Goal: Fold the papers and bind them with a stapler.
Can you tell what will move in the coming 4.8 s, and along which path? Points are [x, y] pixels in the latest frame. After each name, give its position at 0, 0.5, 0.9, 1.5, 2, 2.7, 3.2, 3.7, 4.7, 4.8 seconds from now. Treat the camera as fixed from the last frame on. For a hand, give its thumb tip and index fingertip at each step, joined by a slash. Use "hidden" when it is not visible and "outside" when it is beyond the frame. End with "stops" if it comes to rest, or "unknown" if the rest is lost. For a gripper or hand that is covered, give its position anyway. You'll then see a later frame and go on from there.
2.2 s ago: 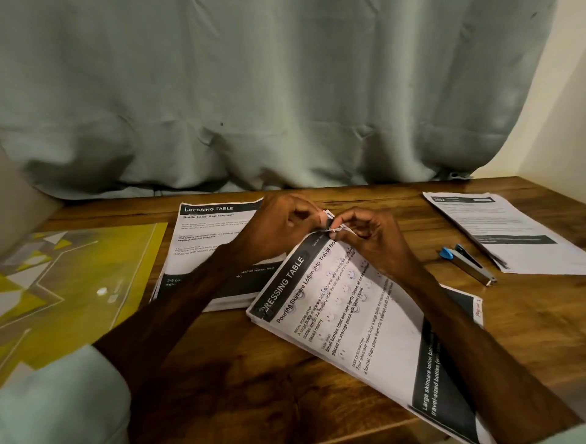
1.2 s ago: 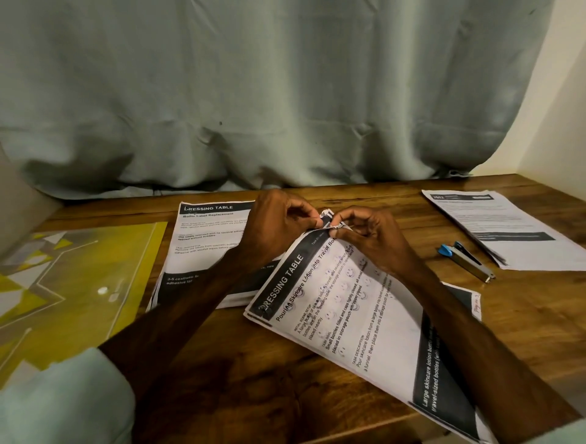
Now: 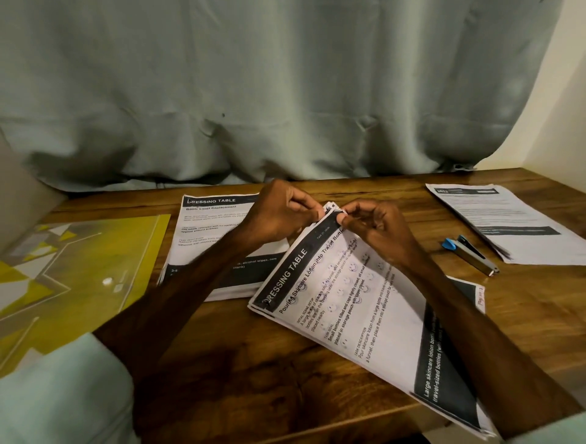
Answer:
left hand: [316, 215]/[318, 212] [320, 210]/[325, 212] [321, 211]/[324, 214] [320, 213]/[323, 214] [325, 222]/[326, 218] [330, 234]/[336, 226] [331, 221]/[333, 213] [331, 220]/[334, 211] [329, 216]/[334, 202] [330, 216]/[335, 202]

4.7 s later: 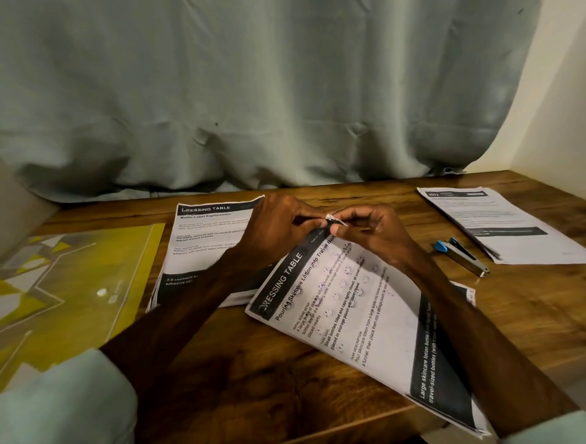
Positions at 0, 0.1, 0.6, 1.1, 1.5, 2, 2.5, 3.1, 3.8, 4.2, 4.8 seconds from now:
left hand: [322, 221]/[327, 208] [323, 222]/[328, 208] [325, 222]/[325, 216] [323, 221]/[323, 214] [323, 223]/[320, 215] [323, 221]/[325, 210] [324, 217]/[325, 208] [315, 224]/[310, 219] [318, 217]/[314, 216] [321, 216]/[322, 216] [321, 216]/[324, 215]

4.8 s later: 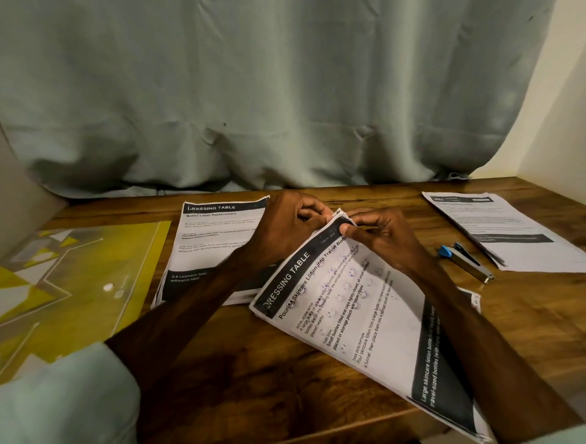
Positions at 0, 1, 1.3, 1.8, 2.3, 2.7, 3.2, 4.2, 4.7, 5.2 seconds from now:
left hand: [326, 217]/[329, 217] [329, 223]/[329, 215] [330, 222]/[329, 214] [328, 221]/[328, 213] [329, 220]/[330, 211] [331, 217]/[330, 213] [310, 249]/[300, 240] [321, 232]/[320, 227] [321, 223]/[321, 221] [321, 222]/[324, 220]
right hand: [345, 228]/[337, 225] [345, 228]/[337, 226] [345, 225]/[337, 227] [343, 224]/[343, 209] [343, 225]/[331, 229] [339, 227]/[331, 233] [342, 238]/[335, 241] [343, 231]/[334, 227] [340, 231]/[331, 228] [342, 233]/[342, 221]

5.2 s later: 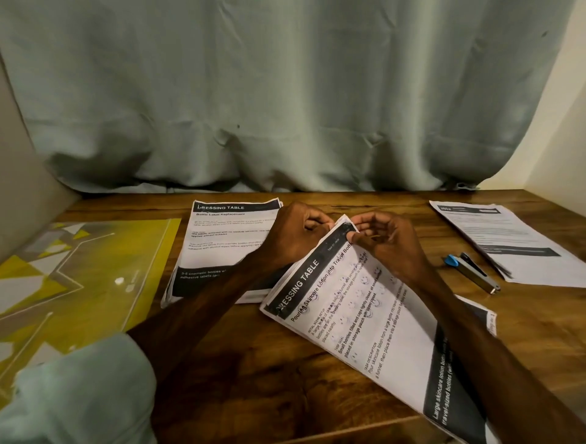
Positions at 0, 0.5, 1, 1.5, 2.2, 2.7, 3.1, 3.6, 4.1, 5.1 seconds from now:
left hand: [330, 225]/[333, 224] [338, 222]/[337, 224] [338, 226]/[338, 220] [337, 222]/[338, 217] [342, 218]/[343, 213] [320, 261]/[310, 241] [330, 247]/[312, 215] [341, 223]/[340, 220] [339, 217]/[345, 213] [347, 211]/[354, 209]
right hand: [351, 237]/[351, 226] [354, 233]/[354, 222] [357, 226]/[353, 215] [356, 229]/[349, 220] [352, 233]/[342, 232] [358, 242]/[354, 248] [359, 241]/[352, 246] [357, 233]/[348, 227] [356, 235]/[357, 226] [361, 232]/[362, 221]

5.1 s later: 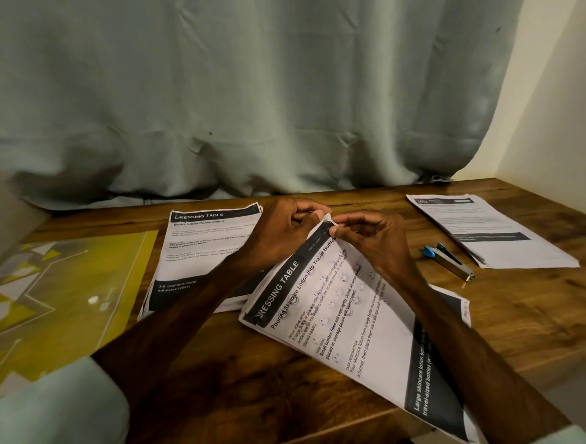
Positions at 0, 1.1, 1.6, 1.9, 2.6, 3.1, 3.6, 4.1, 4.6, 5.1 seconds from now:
blue and silver stapler: [448, 262] [448, 262] [448, 262] [441, 248] [368, 222] [356, 231] [351, 224] [349, 226] [339, 229] [383, 244]
left hand: [321, 212]/[328, 209] [320, 228]/[321, 220] [316, 234]/[314, 231] [315, 235]/[313, 231] [317, 233]/[316, 230] [323, 229]/[325, 224] [322, 228]/[322, 223] [322, 228]/[322, 223] [319, 231]/[320, 226] [318, 232]/[317, 229]
right hand: [337, 231]/[338, 220] [338, 231]/[332, 229] [340, 235]/[334, 236] [419, 251]/[440, 245] [357, 215]/[346, 210] [344, 238]/[330, 224] [345, 227]/[332, 217] [342, 228]/[331, 219] [335, 233]/[325, 224] [369, 252]/[373, 252]

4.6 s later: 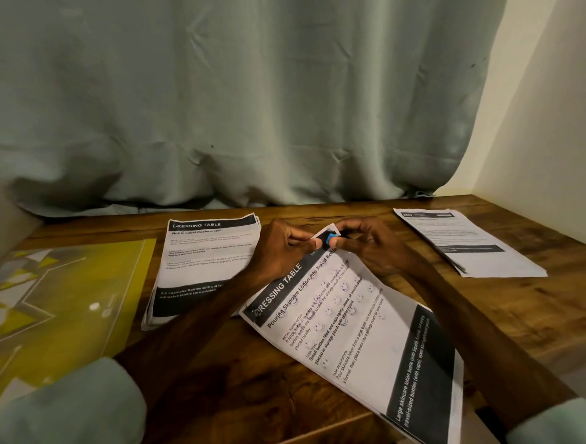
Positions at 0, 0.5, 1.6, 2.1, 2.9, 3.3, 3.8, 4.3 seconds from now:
doodled Dressing Table printed sheets: [355, 324] [351, 323] [312, 257] [215, 232] [207, 262] stops
blue and silver stapler: [337, 239] [374, 254] hidden [386, 260] stops
left hand: [317, 241]/[318, 236] [316, 242]/[315, 239] [240, 207]/[243, 204] [167, 220]/[167, 220] [297, 243]/[304, 241] [423, 235]/[420, 234] unknown
right hand: [333, 243]/[323, 234] [361, 262]/[365, 261] [336, 211]/[327, 211] [250, 225]/[251, 220] [389, 236]/[391, 229] [428, 255]/[445, 239] unknown

